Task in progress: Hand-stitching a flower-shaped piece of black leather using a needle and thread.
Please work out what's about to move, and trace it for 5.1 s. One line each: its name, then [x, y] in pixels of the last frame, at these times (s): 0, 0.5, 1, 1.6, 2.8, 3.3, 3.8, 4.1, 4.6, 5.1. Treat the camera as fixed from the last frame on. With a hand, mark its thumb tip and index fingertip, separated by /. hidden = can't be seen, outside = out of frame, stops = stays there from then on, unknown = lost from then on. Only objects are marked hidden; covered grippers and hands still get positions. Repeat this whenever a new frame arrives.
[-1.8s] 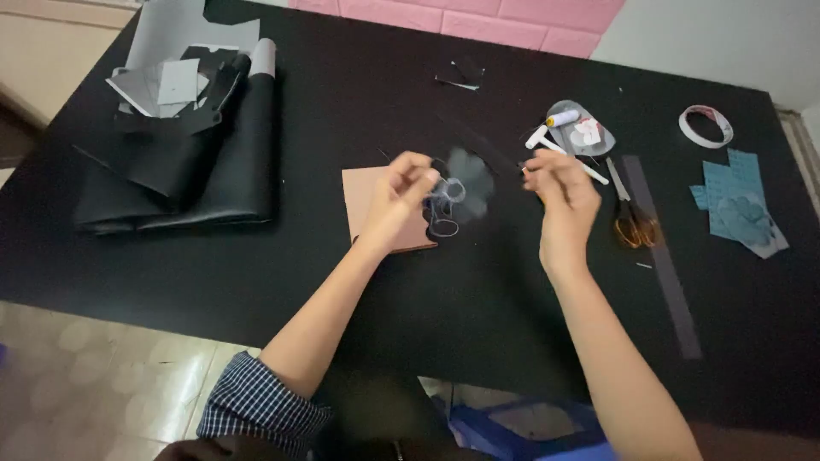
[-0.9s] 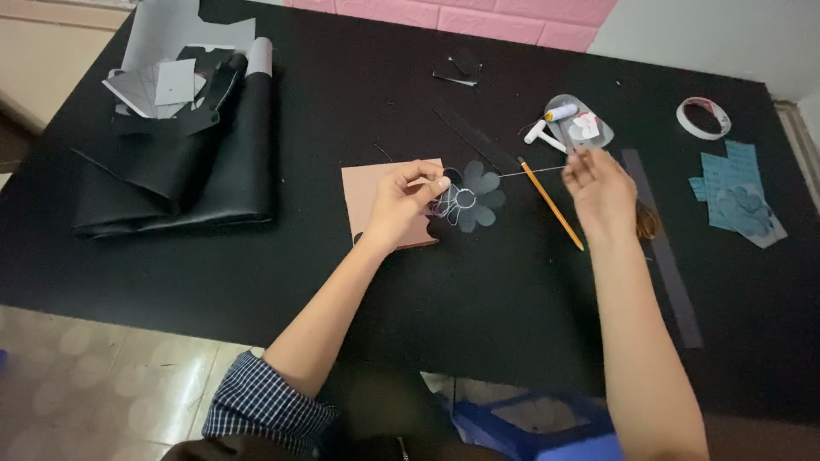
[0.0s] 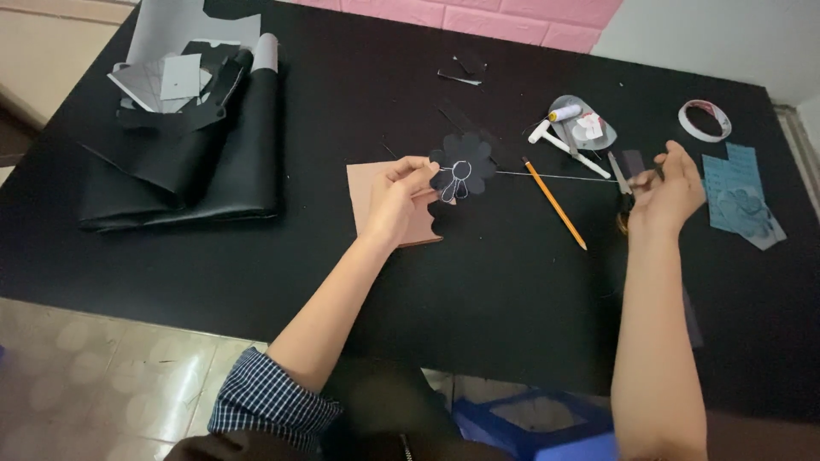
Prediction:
black leather flower: [461, 168] [461, 181] [488, 204] [490, 205] [499, 204] [500, 205] [497, 215] stops
needle with white thread: [564, 177] [555, 180] [547, 212] [544, 215] hidden hidden hidden hidden hidden hidden
left hand: [435, 165]/[437, 170] [441, 173]/[440, 173] [469, 194]/[468, 189] [468, 189]/[468, 186] [475, 188]/[475, 191] [476, 191]/[474, 193] [475, 196]/[476, 195] stops
right hand: [672, 153]/[669, 140] [663, 147]/[669, 141] [579, 146]/[576, 140] [566, 156]/[560, 152] [493, 197]/[501, 206] [491, 195]/[503, 203] [490, 195]/[500, 218] stops

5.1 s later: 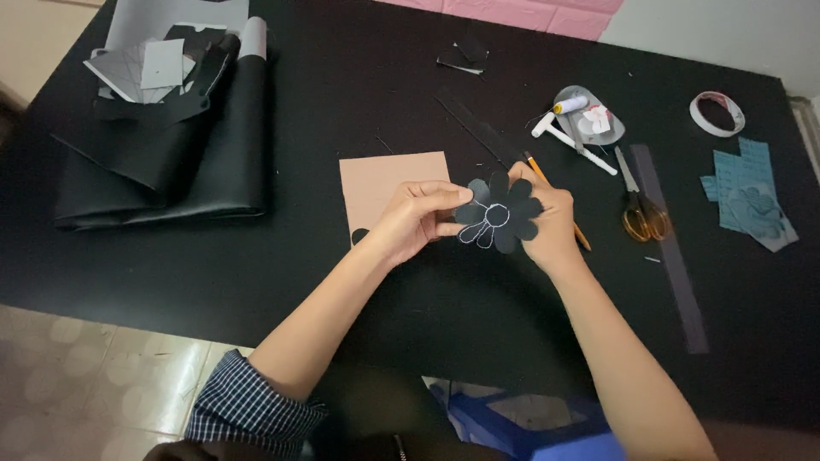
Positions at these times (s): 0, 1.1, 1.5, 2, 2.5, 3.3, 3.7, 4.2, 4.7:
black leather flower: [497, 213] [497, 216] [494, 212] [496, 212] [501, 220] [490, 208] [505, 213] [482, 179] [412, 141]
needle with white thread: hidden hidden hidden hidden hidden hidden hidden [467, 210] [473, 171]
left hand: [467, 195]/[474, 191] [468, 196]/[476, 197] [467, 192]/[472, 193] [470, 193]/[474, 193] [473, 197]/[481, 197] [466, 190]/[472, 190] [479, 196]/[482, 197] [466, 190]/[471, 182] [403, 146]/[403, 143]
right hand: [486, 194]/[500, 212] [480, 199]/[501, 210] [480, 193]/[504, 223] [474, 191]/[498, 221] [476, 193]/[493, 216] [479, 203]/[480, 208] [493, 179]/[490, 190] [468, 198]/[465, 212] [484, 195]/[481, 215]

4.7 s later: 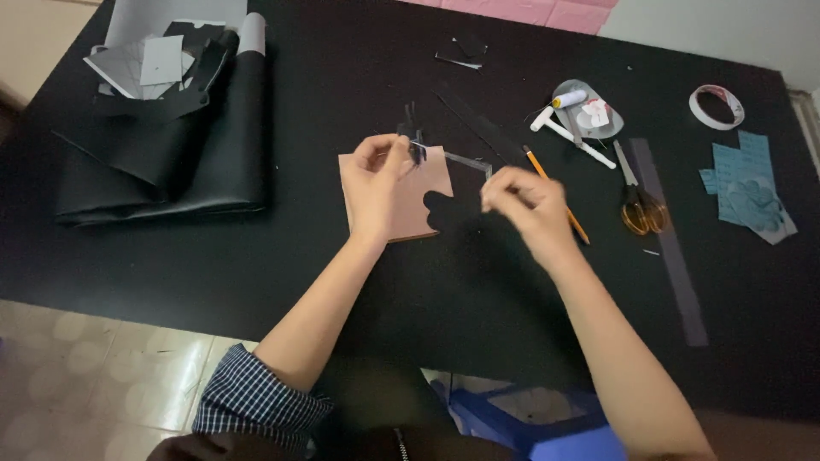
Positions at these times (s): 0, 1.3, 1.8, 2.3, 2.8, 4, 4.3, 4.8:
black leather flower: [413, 136] [453, 155] [483, 170] [488, 171] [492, 171] [498, 169] [500, 165] [493, 167]
needle with white thread: [474, 165] [519, 208] [470, 185] [471, 186] [472, 185] [476, 183] [478, 179] [473, 184]
left hand: [404, 141]/[404, 138] [431, 152]/[430, 144] [460, 172]/[456, 164] [462, 171]/[460, 162] [462, 175]/[460, 166] [472, 179]/[468, 169] [475, 184]/[476, 171] [467, 180]/[468, 169]
right hand: [485, 189]/[482, 209] [569, 141]/[564, 140] [476, 191]/[473, 186] [473, 193]/[473, 186] [474, 189]/[473, 187] [480, 189]/[476, 180] stops

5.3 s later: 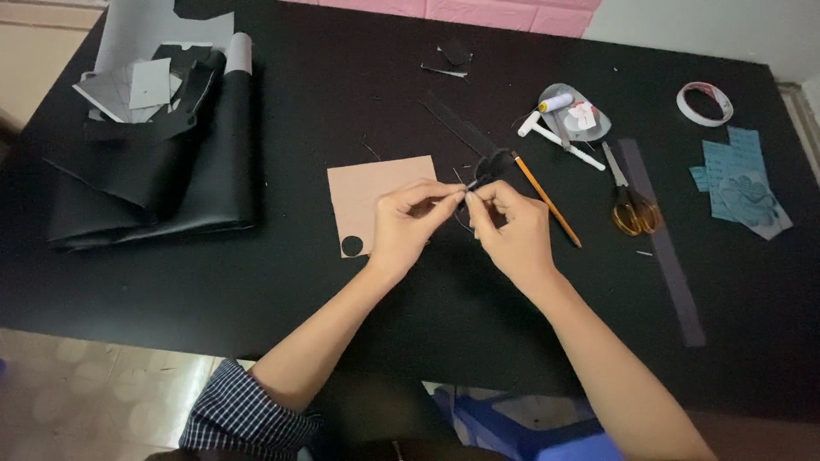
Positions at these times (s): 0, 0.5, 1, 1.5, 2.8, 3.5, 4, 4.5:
black leather flower: [482, 175] [393, 146] [419, 167] [470, 223] [446, 181] [453, 195] [457, 227] [474, 209]
needle with white thread: [463, 187] [431, 186] [431, 220] [444, 228] [543, 173] [545, 184] [557, 184] hidden
left hand: [465, 199]/[464, 188] [377, 156]/[376, 147] [398, 158]/[397, 153] [460, 199]/[462, 191] [424, 171]/[425, 172] [435, 181]/[433, 180] [445, 204]/[449, 205] [453, 190]/[455, 183]
right hand: [471, 196]/[467, 208] [467, 197]/[455, 179] [529, 161]/[504, 159] [472, 204]/[459, 195] [640, 138]/[634, 144] [647, 133]/[649, 126] [654, 138]/[656, 127] [461, 190]/[465, 183]

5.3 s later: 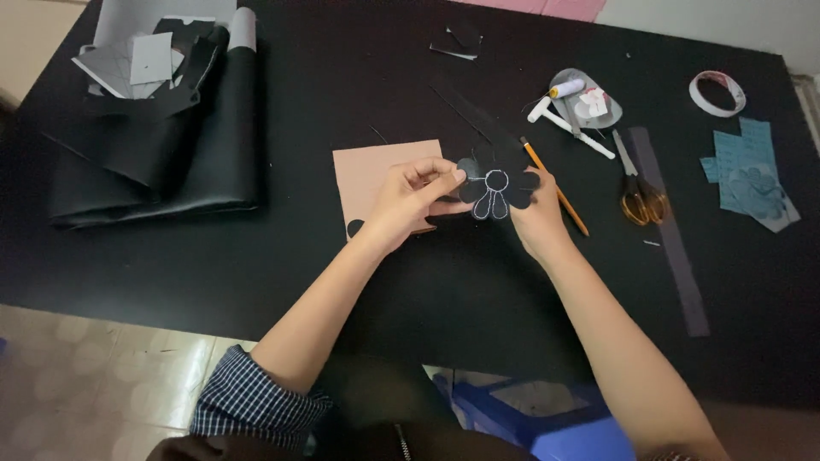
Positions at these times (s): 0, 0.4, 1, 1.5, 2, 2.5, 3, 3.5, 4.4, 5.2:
black leather flower: [497, 182] [497, 179] [499, 181] [500, 195] [507, 189] [507, 196] [503, 192] [477, 161] [378, 119] [394, 131]
needle with white thread: hidden hidden hidden hidden hidden hidden hidden [476, 215] [463, 154] [517, 127]
left hand: [466, 172]/[469, 175] [466, 170]/[471, 173] [469, 172]/[469, 173] [469, 181]/[469, 180] [472, 180]/[477, 178] [471, 187]/[474, 187] [468, 180]/[473, 180] [449, 161]/[453, 161] [375, 128]/[377, 126] [383, 138]/[388, 139]
right hand: [487, 181]/[492, 194] [488, 184]/[495, 196] [501, 183]/[500, 190] [498, 173]/[507, 188] [494, 181]/[495, 189] [486, 182]/[491, 186] [477, 182]/[490, 189] [547, 131]/[534, 135] [487, 183]/[479, 188] [687, 111]/[678, 116]

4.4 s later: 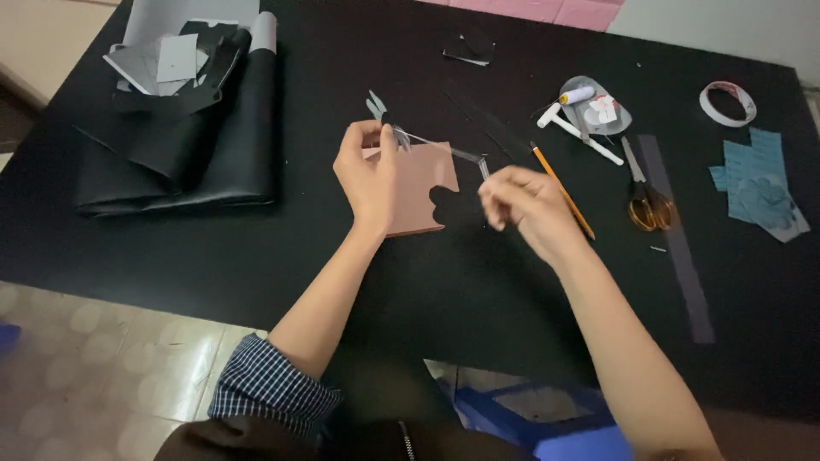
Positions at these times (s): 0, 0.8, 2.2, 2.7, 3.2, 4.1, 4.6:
black leather flower: [388, 122] [404, 134] [497, 160] [498, 157] [498, 154] [490, 152] [501, 158]
needle with white thread: [469, 158] [522, 134] [477, 181] stops
left hand: [385, 130]/[388, 129] [393, 141]/[397, 142] [465, 171]/[472, 170] [465, 172]/[477, 170] [468, 171]/[479, 170] [472, 180]/[475, 171] [479, 185]/[481, 175]
right hand: [492, 186]/[484, 190] [688, 120]/[680, 125] [483, 189]/[477, 177] [486, 189]/[479, 174] [486, 188]/[481, 175] [484, 189]/[477, 185] [489, 185]/[482, 186]

